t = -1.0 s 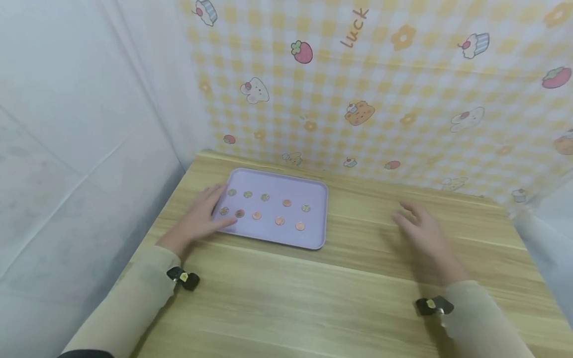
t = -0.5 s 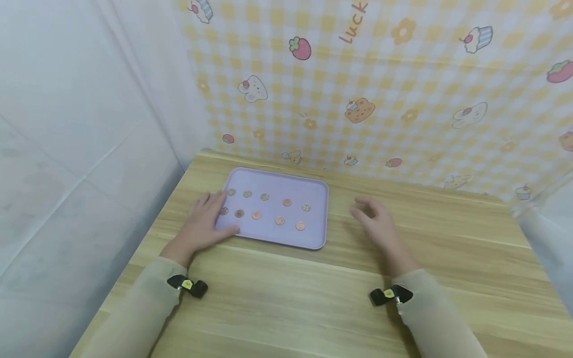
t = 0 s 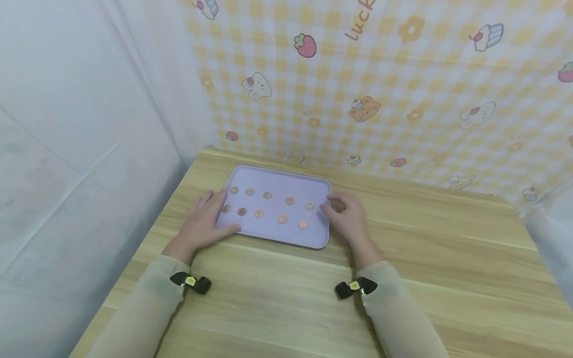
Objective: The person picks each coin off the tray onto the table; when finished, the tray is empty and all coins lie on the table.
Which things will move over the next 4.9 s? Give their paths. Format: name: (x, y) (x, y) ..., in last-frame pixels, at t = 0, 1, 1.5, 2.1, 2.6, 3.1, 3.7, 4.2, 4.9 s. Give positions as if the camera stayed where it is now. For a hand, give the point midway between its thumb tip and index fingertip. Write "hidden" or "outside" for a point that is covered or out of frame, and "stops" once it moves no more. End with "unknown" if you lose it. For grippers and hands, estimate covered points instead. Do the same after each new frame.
brass coin: (310, 207) (311, 207) (309, 207) (309, 207) (320, 201) (334, 198) (344, 203) stops
right hand: (323, 202) (307, 209) (306, 208) (304, 208) (315, 200) (327, 198) (342, 201) (341, 202) (336, 199)

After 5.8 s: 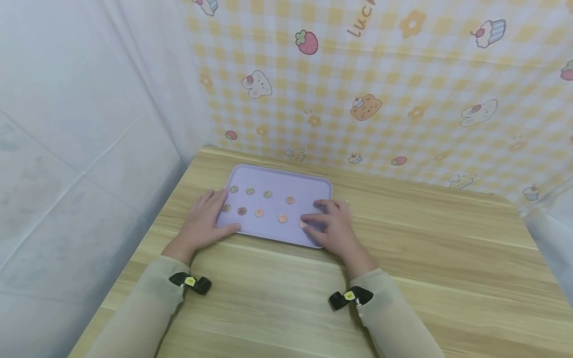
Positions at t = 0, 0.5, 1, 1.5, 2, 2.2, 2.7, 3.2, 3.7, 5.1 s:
copper coin: (304, 224) (306, 227) (306, 228) (306, 226) (316, 216) (321, 212) (340, 214) (342, 219) (346, 220) hidden
right hand: (300, 225) (303, 230) (304, 231) (302, 231) (311, 217) (316, 213) (335, 215) (339, 220) (343, 222) (311, 199)

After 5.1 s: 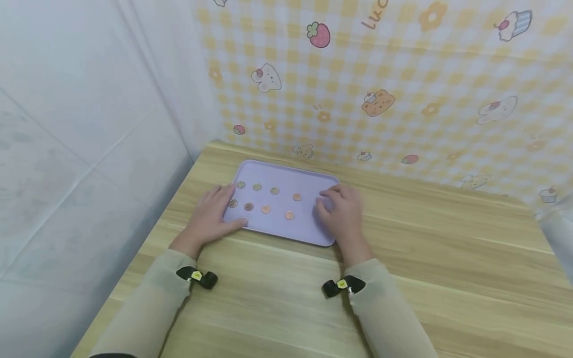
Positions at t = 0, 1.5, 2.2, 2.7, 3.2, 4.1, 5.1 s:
copper coin: (297, 197) (299, 201) (298, 201) (300, 198) (307, 196) (354, 201) (372, 207)
right hand: (318, 197) (294, 202) (292, 201) (293, 196) (299, 195) (348, 199) (369, 204)

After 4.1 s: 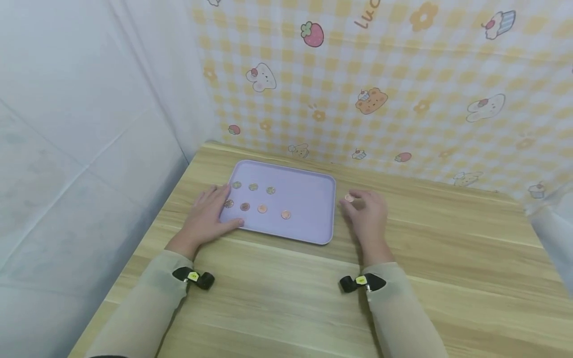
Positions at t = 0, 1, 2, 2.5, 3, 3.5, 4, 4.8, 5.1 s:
copper coin: (349, 198) (367, 204) (369, 203) stops
right hand: (344, 197) (364, 201) (368, 201) (367, 199) (333, 198) (297, 208) (281, 212) (285, 216) (284, 216)

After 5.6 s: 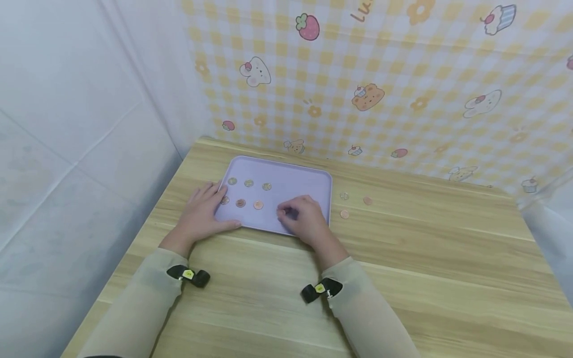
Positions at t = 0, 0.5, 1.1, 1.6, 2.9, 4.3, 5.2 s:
copper coin: (281, 212) (280, 213) (285, 207) (292, 204) (368, 218) (366, 219) hidden
right hand: (275, 213) (274, 216) (279, 208) (287, 202) (364, 219) (363, 220) (357, 210)

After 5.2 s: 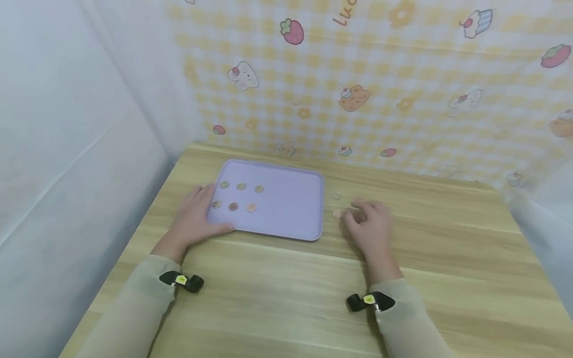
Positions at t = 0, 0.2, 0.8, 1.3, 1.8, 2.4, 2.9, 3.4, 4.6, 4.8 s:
right hand: (348, 209) (336, 207) (296, 201) (267, 203) (247, 206) (245, 209) stops

